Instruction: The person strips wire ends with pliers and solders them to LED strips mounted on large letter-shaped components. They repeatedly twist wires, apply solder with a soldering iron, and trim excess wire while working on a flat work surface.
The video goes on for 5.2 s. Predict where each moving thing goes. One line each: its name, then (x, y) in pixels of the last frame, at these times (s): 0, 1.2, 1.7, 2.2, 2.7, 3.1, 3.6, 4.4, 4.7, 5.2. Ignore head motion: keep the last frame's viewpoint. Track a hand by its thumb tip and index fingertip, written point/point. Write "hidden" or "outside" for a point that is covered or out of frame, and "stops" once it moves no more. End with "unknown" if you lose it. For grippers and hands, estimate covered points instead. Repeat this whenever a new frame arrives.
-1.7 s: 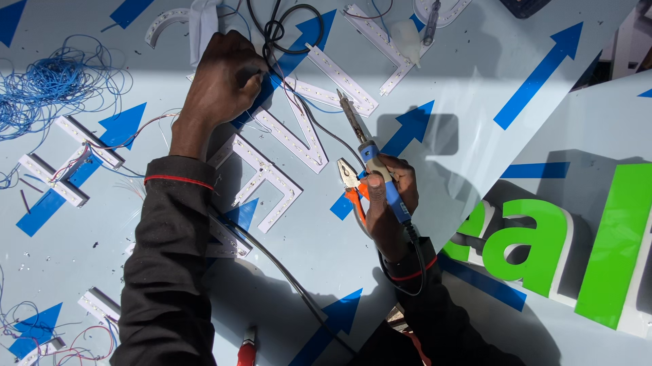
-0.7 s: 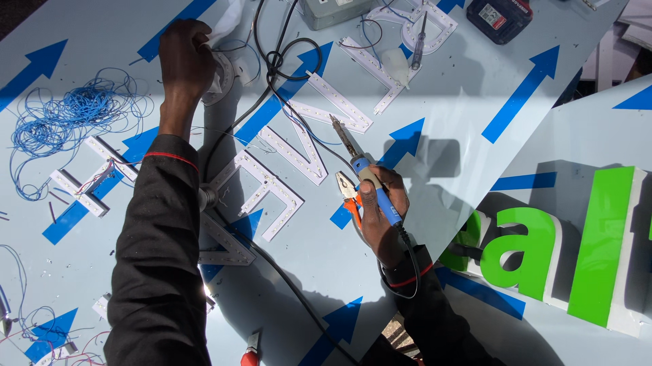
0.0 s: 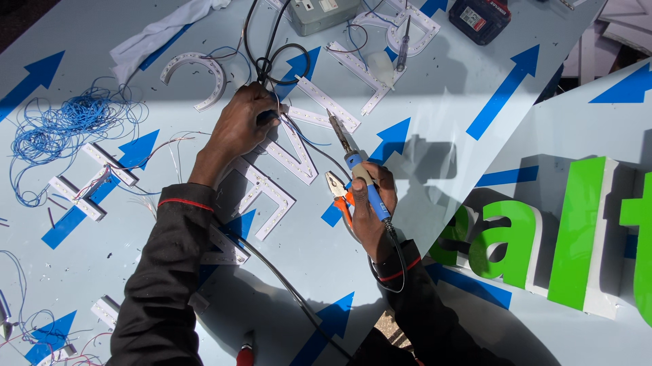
blue-handled soldering iron: (358, 168) (431, 199) stops
orange-handled pliers: (342, 200) (351, 210) (340, 202) (341, 253) (325, 250) (329, 248) (316, 263) (281, 270) (280, 260) (282, 243)
short blue wire: (290, 124) (285, 211) (271, 284) (298, 290) (302, 291) (309, 279) (292, 264) (204, 296) (228, 289) (212, 231)
left hand: (273, 122)/(280, 114) (244, 212)/(243, 213) (242, 269)/(246, 253) (275, 271)/(290, 273) (301, 259)/(313, 260) (311, 250)/(320, 257) (290, 258)/(299, 265) (222, 288)/(249, 262) (196, 254)/(223, 237) (221, 232)/(248, 220)
right hand: (363, 181)/(369, 165) (442, 209)/(432, 182) (347, 222)/(347, 198) (329, 271)/(323, 235) (323, 277)/(315, 247) (326, 272)/(315, 240) (311, 285)/(298, 252) (275, 302)/(261, 277) (270, 290)/(258, 264) (278, 269)/(266, 242)

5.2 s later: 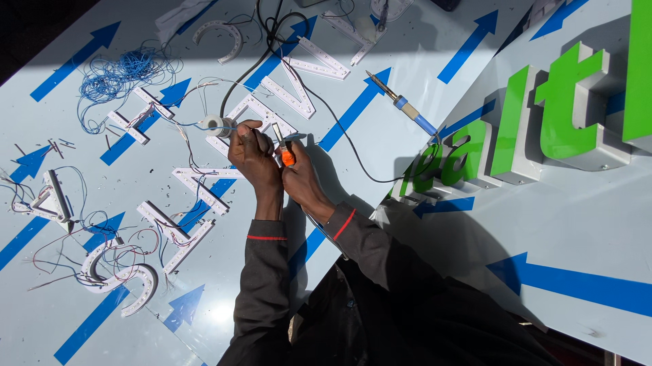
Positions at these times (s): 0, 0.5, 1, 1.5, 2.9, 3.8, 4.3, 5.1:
orange-handled pliers: (286, 155) (329, 130) (314, 123) (317, 136) (308, 160) (314, 151) (304, 176) (304, 176)
short blue wire: (234, 127) (258, 137) (282, 147) (286, 152) (287, 156) (264, 161) (252, 163) (313, 137)
left hand: (241, 127)/(260, 123) (260, 126)/(277, 126) (281, 154)/(293, 174) (288, 151)/(290, 148) (292, 157)/(292, 166) (207, 145)/(215, 144) (216, 150)/(227, 148) (306, 143)/(309, 141)
right hand: (284, 173)/(274, 152) (324, 155)/(316, 124) (291, 131)/(291, 124) (292, 145)/(292, 136) (292, 149)/(295, 149) (292, 156)/(304, 150) (259, 162)/(251, 149) (329, 125)/(331, 109)

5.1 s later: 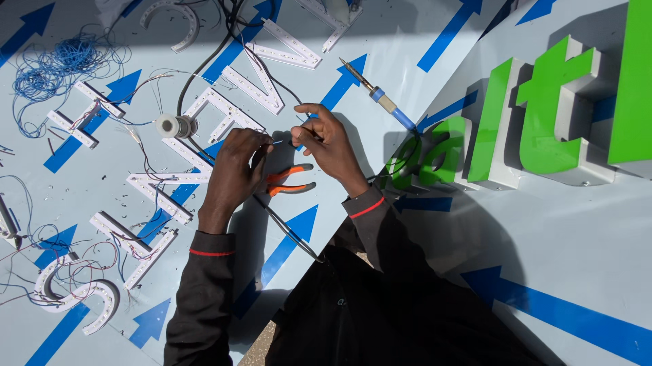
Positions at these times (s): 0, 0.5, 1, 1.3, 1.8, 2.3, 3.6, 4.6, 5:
blue-handled soldering iron: (378, 95) (379, 97) (312, 68) (261, 61) (254, 63) (253, 63) (319, 76) (301, 79) (301, 80)
short blue wire: (277, 142) (200, 65) (200, 66) (208, 69) (207, 69) (207, 69) (262, 70) stops
left hand: (270, 149)/(273, 146) (190, 65)/(193, 63) (193, 70)/(196, 66) (197, 74)/(202, 70) (197, 72)/(203, 71) (198, 72)/(204, 71) (251, 80)/(263, 67) (253, 75)/(263, 67) (254, 72)/(263, 65)
right hand: (293, 129)/(295, 110) (385, 97)/(395, 98) (323, 61)/(329, 58) (266, 60)/(267, 56) (257, 66)/(256, 59) (257, 68)/(256, 59) (322, 80)/(328, 81) (306, 86)/(308, 81) (308, 88)/(309, 82)

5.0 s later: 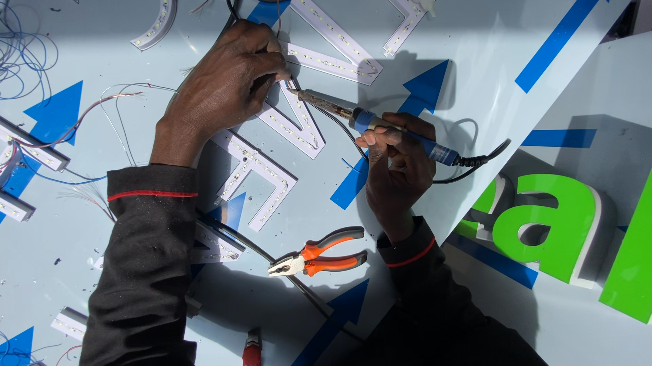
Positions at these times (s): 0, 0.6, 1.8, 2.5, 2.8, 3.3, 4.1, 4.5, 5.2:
blue-handled soldering iron: (364, 121) (365, 120) (368, 120) (368, 119) (368, 118) (369, 117) (389, 114) (387, 114) (447, 103)
left hand: (274, 83)/(291, 73) (269, 91)/(289, 75) (279, 81)/(289, 77) (276, 81)/(288, 80) (274, 80)/(289, 79) (272, 81)/(289, 78) (275, 81)/(288, 77) (277, 83)/(289, 75) (272, 80)/(282, 86)
right hand: (375, 137)/(382, 132) (374, 136)/(382, 130) (378, 132)/(383, 132) (377, 131)/(383, 130) (377, 132)/(382, 129) (378, 128)/(384, 128) (398, 125)/(407, 118) (397, 126)/(405, 118) (464, 130)/(481, 115)

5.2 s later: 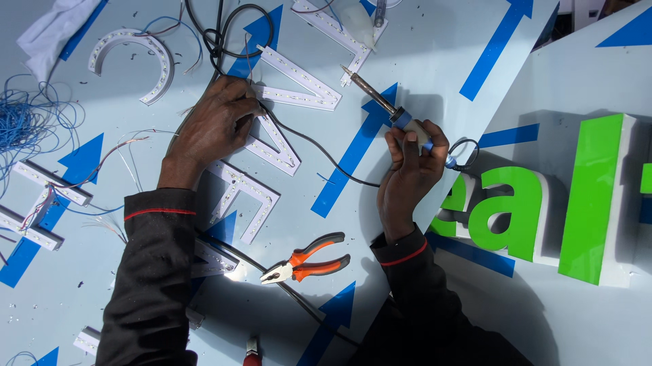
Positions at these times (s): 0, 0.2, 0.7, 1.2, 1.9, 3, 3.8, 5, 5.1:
blue-handled soldering iron: (401, 118) (434, 115) (435, 118) (426, 126) stops
orange-handled pliers: (300, 264) (300, 264) (300, 264) (300, 264) (300, 264) (300, 264) (296, 268) (306, 311) (304, 326)
short blue wire: hidden hidden hidden hidden (305, 42) (244, 346) (200, 363) outside outside
short dark wire: hidden hidden hidden hidden hidden (246, 358) outside outside outside
left hand: (252, 117)/(260, 120) (251, 118)/(259, 120) (247, 120)/(259, 118) (326, 34)/(311, 17) (308, 14)/(309, 14) (207, 349)/(220, 340) outside outside outside
right hand: (413, 137)/(426, 123) (439, 141)/(463, 125) (429, 149)/(467, 134) (364, 150)/(380, 119) (356, 156)/(348, 149) (257, 356)/(245, 344) (272, 318)/(246, 298) outside/(273, 342) outside

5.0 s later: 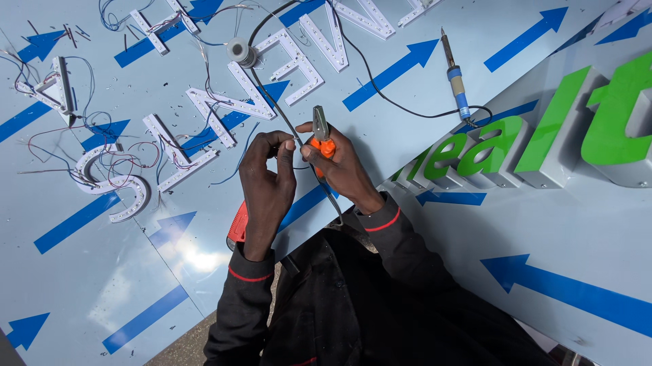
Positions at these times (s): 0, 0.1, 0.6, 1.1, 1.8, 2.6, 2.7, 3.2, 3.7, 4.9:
orange-handled pliers: (323, 145) (319, 149) (319, 156) (293, 166) (275, 163) (306, 150) (309, 144) (318, 155) (297, 157) (281, 147)
short dark wire: (300, 147) (301, 138) (301, 146) (267, 156) (233, 156) (260, 156) (263, 156) (278, 156) (273, 144) (258, 136)
left hand: (287, 141)/(290, 137) (291, 141)/(296, 138) (301, 156)/(304, 151) (264, 161)/(268, 157) (233, 159)/(236, 168) (184, 136)/(203, 136) (187, 133)/(206, 129) (253, 142)/(264, 129) (263, 140)/(278, 142) (259, 136)/(262, 131)
right hand: (306, 150)/(301, 129) (304, 152)/(293, 127) (301, 158)/(298, 131) (265, 163)/(276, 137) (239, 152)/(248, 148) (294, 134)/(296, 136) (307, 127)/(295, 130) (301, 158)/(306, 145) (297, 174)/(287, 153) (267, 162)/(260, 141)

